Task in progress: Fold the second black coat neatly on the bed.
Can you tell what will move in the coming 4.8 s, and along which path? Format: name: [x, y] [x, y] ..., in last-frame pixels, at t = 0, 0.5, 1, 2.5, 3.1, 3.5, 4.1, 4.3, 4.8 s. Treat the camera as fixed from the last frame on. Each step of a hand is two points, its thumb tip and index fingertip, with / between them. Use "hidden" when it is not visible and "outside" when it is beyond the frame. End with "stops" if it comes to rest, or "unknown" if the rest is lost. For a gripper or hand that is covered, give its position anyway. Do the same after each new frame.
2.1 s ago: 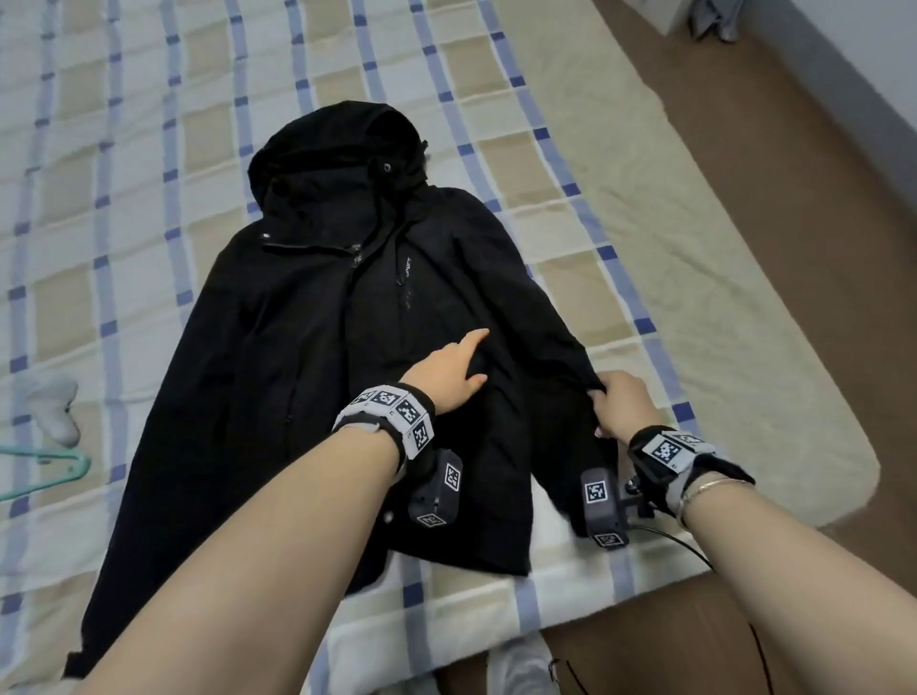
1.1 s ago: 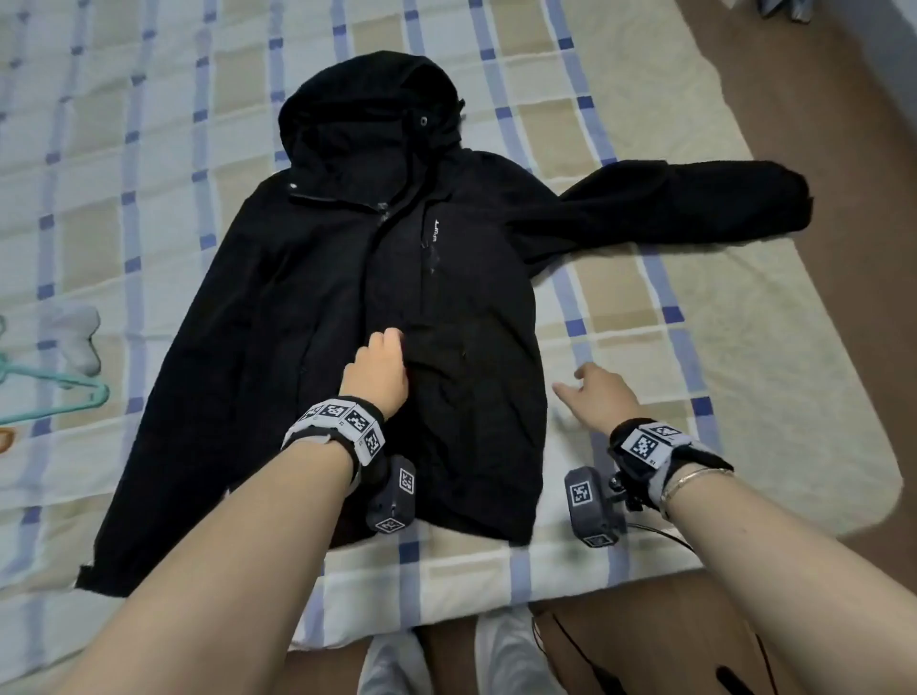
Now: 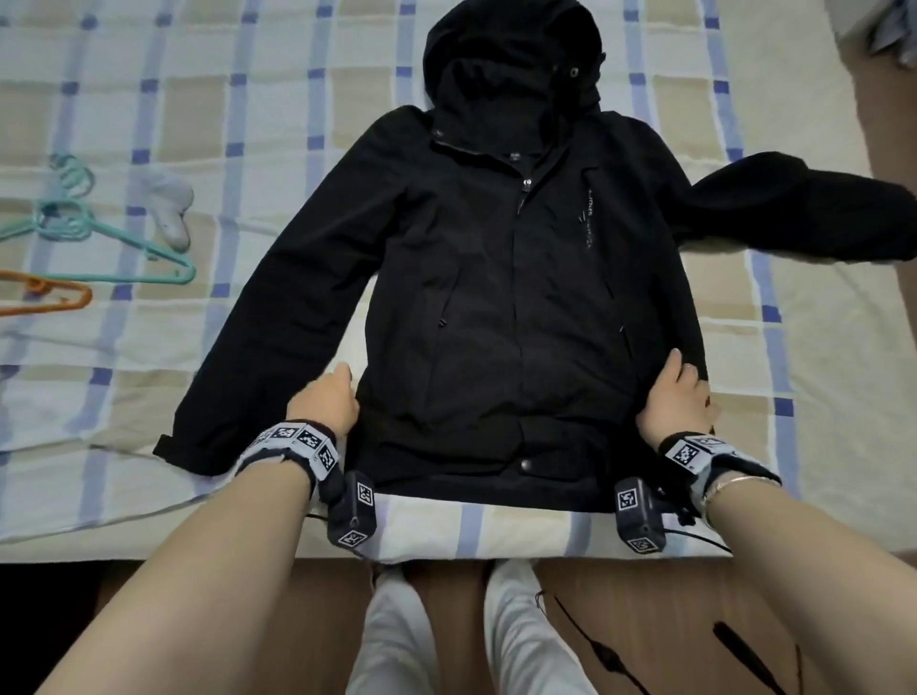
black hooded coat: [523, 294] [510, 287] [456, 266] [567, 256] [527, 270] [522, 259] stops
left hand: [348, 395]/[344, 384] [227, 369]/[189, 356] [113, 301]/[104, 312] [614, 160]/[581, 134] [437, 230]/[425, 210] [416, 243]/[423, 195] [406, 225]/[416, 189] [406, 217]/[423, 189] [431, 194]/[438, 183]
right hand: [648, 412]/[681, 355] [457, 354]/[468, 303] [359, 306]/[365, 253] [709, 161]/[703, 145] [584, 260]/[592, 212] [658, 219]/[645, 194] [683, 217]/[679, 184] [705, 206]/[695, 169] [657, 237]/[661, 198]

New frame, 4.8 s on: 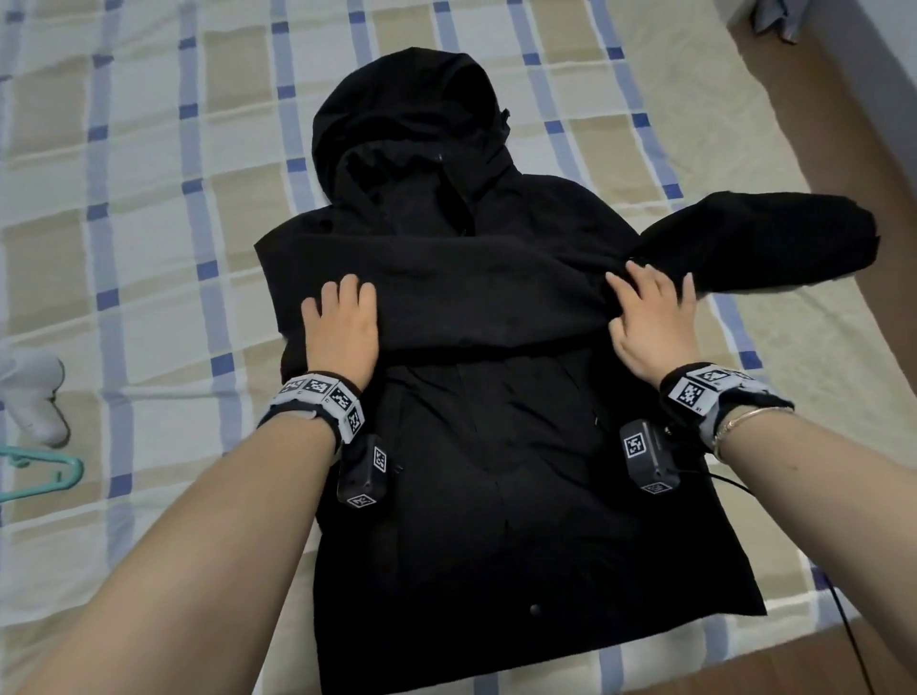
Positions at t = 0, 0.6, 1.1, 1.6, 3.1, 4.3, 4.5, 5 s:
black hooded coat: [480, 365] [502, 348] [502, 335] [504, 333] [567, 354] [510, 371] [489, 375] [489, 363]
left hand: [354, 322]/[360, 305] [532, 301]/[514, 253] [581, 255]/[553, 216] [563, 213]/[550, 214] [795, 331]/[807, 307] [350, 233]/[341, 232] [345, 254]/[313, 223] [352, 319]/[370, 279]
right hand: [620, 318]/[614, 273] [637, 234]/[645, 243] [757, 216]/[742, 171] [774, 246]/[775, 262] [834, 414]/[836, 410] [616, 278]/[599, 256] [591, 266]/[582, 262] [569, 300]/[558, 247]

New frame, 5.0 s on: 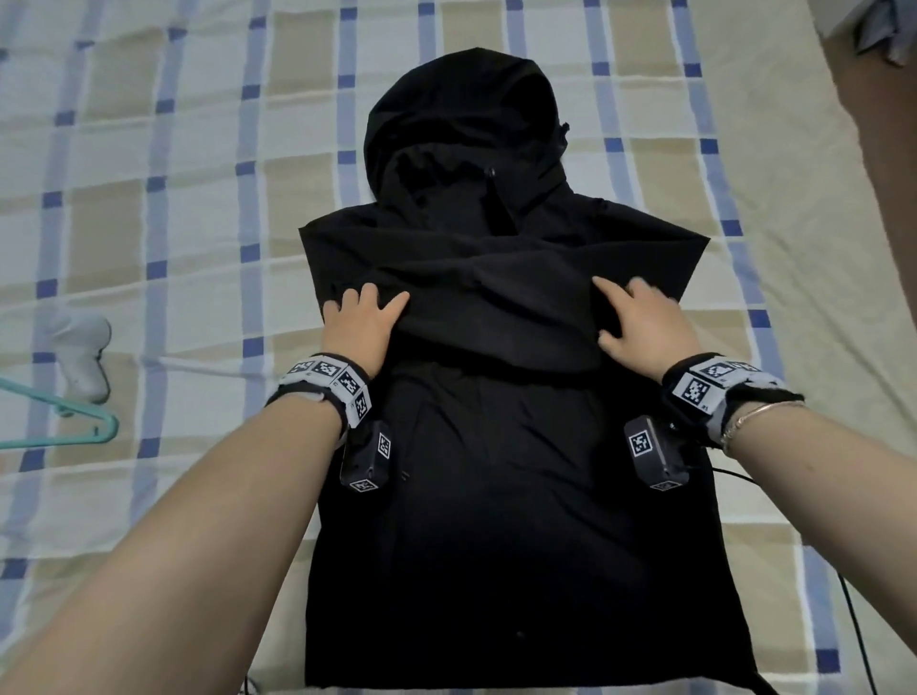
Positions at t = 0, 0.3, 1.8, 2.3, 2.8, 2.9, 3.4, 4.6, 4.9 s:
black hooded coat: [509, 387] [495, 385] [501, 368] [492, 364] [497, 379] [496, 382] [496, 389] [510, 434] [504, 435]
left hand: [380, 323]/[402, 285] [352, 343]/[369, 293] [430, 321]/[402, 261] [406, 285]/[376, 242] [435, 285]/[422, 228] [433, 285]/[420, 233] [406, 259]/[366, 189] [445, 282]/[444, 251] [430, 293]/[417, 262]
right hand: [601, 334]/[598, 278] [560, 327]/[584, 264] [501, 184]/[526, 158] [544, 276]/[524, 240] [529, 228]/[548, 211] [506, 205]/[518, 216] [491, 285]/[483, 273] [550, 326]/[532, 263] [516, 274]/[525, 261]

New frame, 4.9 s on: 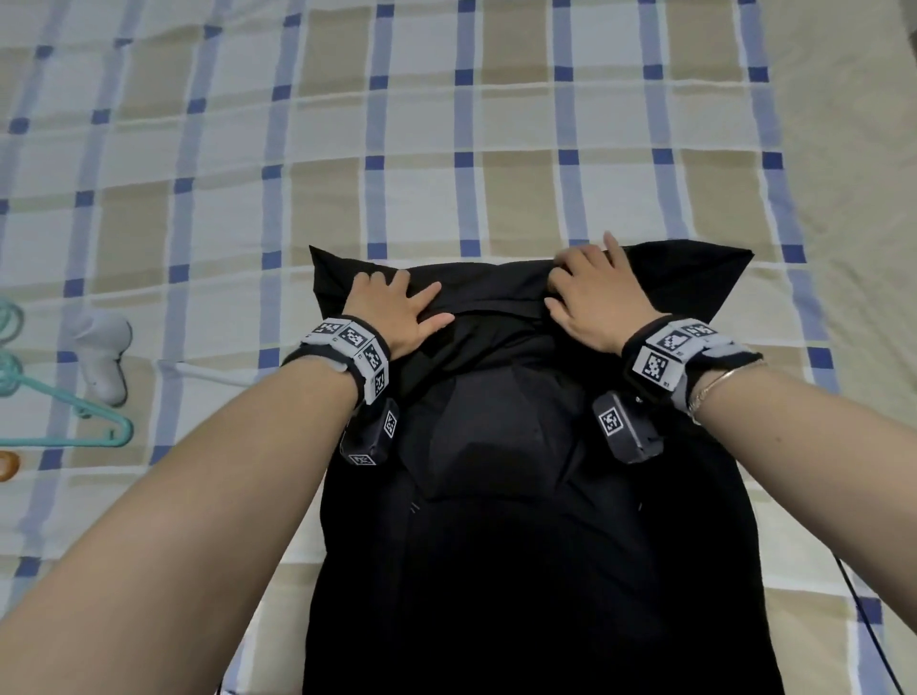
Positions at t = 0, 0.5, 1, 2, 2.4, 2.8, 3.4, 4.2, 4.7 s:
black hooded coat: [523, 473] [528, 467] [527, 466] [540, 455] [539, 425] [536, 481] [537, 472] [537, 469] [520, 455]
left hand: [453, 315]/[440, 279] [424, 285]/[350, 275] [357, 288]/[330, 288] [376, 279]/[385, 265] [357, 358]/[374, 332] [351, 498]/[367, 490] [634, 602]/[653, 506] [667, 568]/[680, 502] [379, 340]/[365, 322]
right hand: [547, 299]/[558, 283] [631, 277]/[687, 295] [591, 278]/[616, 271] [668, 291]/[687, 273] [743, 373]/[734, 325] [720, 524]/[702, 461] [758, 611]/[765, 537] [762, 561]/[748, 555] [616, 404]/[623, 353]

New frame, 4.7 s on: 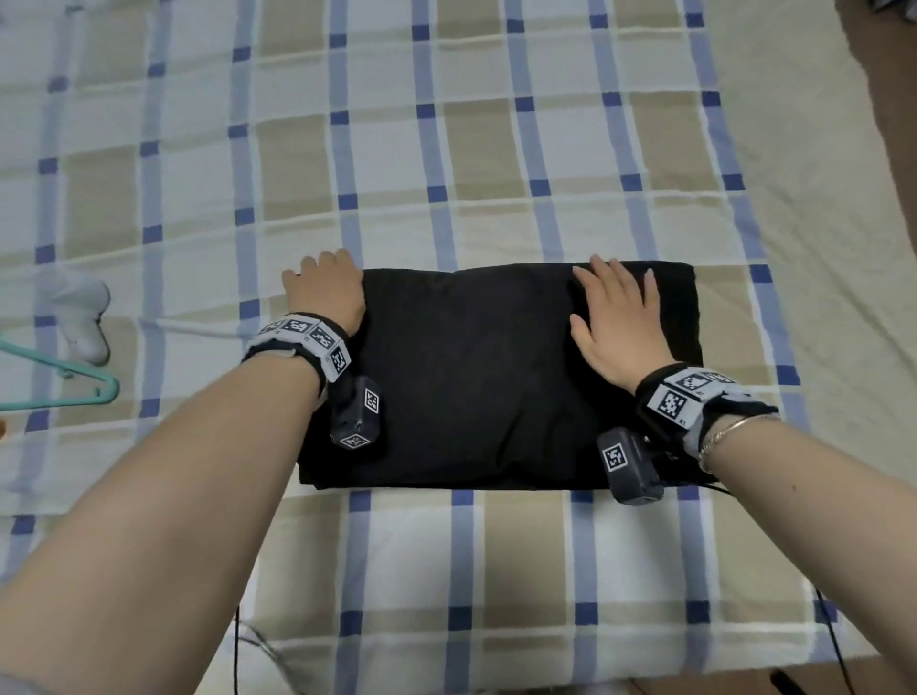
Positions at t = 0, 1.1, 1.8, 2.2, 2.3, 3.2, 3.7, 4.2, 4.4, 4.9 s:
black hooded coat: [494, 373] [500, 372] [510, 385] [573, 395] [605, 396] [657, 385] [670, 383] [636, 373] [658, 382] [644, 373]
left hand: [355, 276]/[340, 262] [318, 336]/[314, 372] [352, 368]/[334, 373] [476, 373]/[447, 338] [537, 375]/[494, 317] [747, 531]/[721, 426] [777, 502]/[759, 431] [749, 503]/[750, 452] [769, 530]/[757, 455] [670, 405]/[663, 322]
right hand: [577, 315]/[581, 269] [487, 417]/[485, 365] [565, 438]/[579, 386] [649, 454]/[655, 395] [699, 441]/[697, 388] [757, 458]/[735, 416] [735, 518]/[702, 473] [824, 464]/[783, 414] [739, 410]/[715, 363] [700, 408]/[703, 347]

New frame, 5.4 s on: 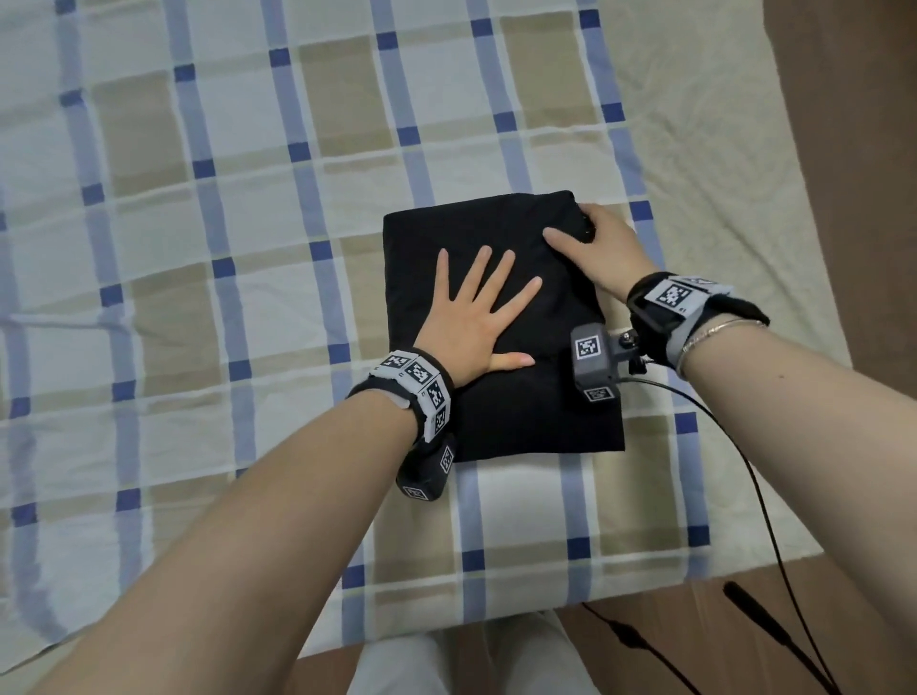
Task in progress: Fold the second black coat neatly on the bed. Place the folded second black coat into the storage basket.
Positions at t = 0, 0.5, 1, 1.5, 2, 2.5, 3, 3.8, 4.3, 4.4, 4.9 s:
black hooded coat: [499, 327] [497, 328] [491, 329] [491, 327] [488, 323] [403, 356] [88, 631] outside outside outside outside
left hand: [533, 355]/[531, 275] [509, 347]/[499, 275] [478, 336]/[457, 266] [438, 330]/[378, 292] [431, 326]/[389, 295] [307, 374]/[280, 353] outside outside outside outside outside
right hand: [548, 231]/[559, 218] [593, 247]/[625, 212] [524, 331]/[581, 278] [537, 327]/[595, 305] [558, 304]/[560, 330] [485, 309]/[484, 323] [116, 526]/[180, 495] outside outside outside outside

